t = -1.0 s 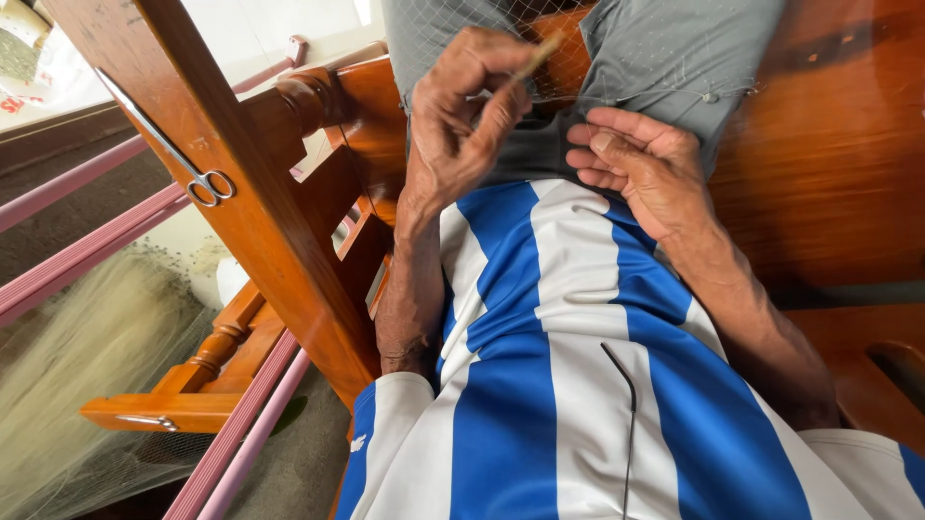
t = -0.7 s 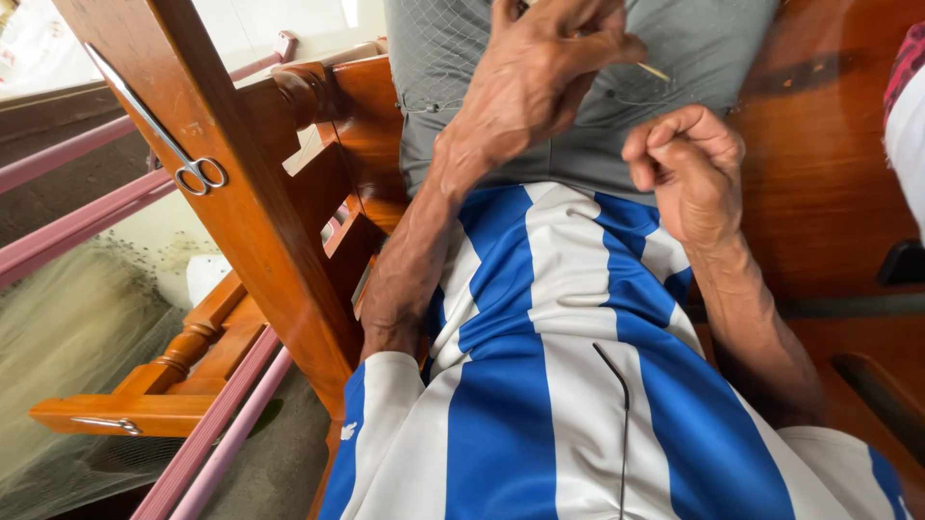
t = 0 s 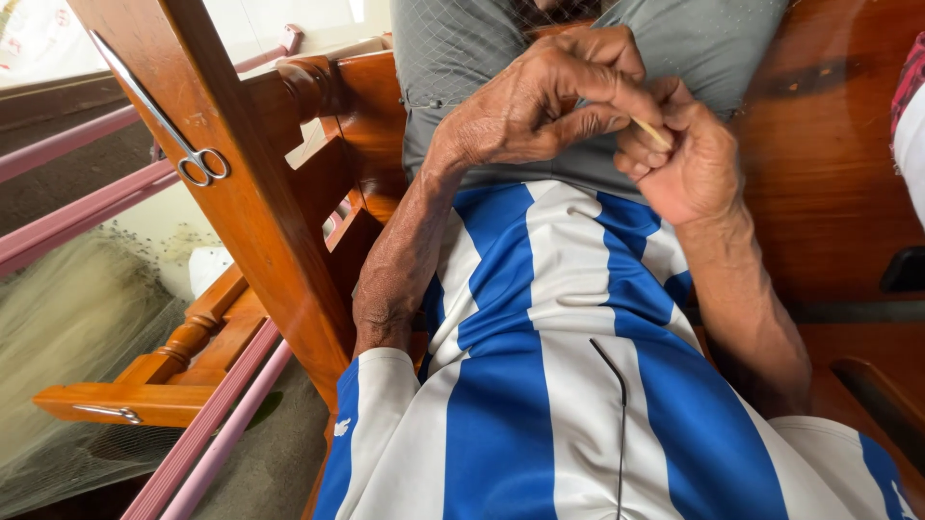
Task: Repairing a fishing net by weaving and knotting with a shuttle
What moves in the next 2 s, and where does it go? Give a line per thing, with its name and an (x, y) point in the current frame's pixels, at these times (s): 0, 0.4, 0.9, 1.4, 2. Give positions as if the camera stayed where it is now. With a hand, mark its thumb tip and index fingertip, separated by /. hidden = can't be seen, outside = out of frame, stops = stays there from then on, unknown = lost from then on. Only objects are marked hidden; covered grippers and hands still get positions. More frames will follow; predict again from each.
wooden netting shuttle: (640, 126) (606, 102) (580, 141) (629, 11) (595, 97)
fine mesh fishing net: (556, 22) (576, 33) (568, 70) (601, 100) (593, 63)
left hand: (633, 120)/(671, 112) (608, 107)/(630, 95) (612, 155)/(555, 173) (706, 26)/(700, 48) (664, 116)/(668, 114)
right hand: (662, 119)/(664, 108) (639, 96)/(604, 81) (644, 102)/(615, 103) (634, 104)/(609, 118) (611, 122)/(603, 127)

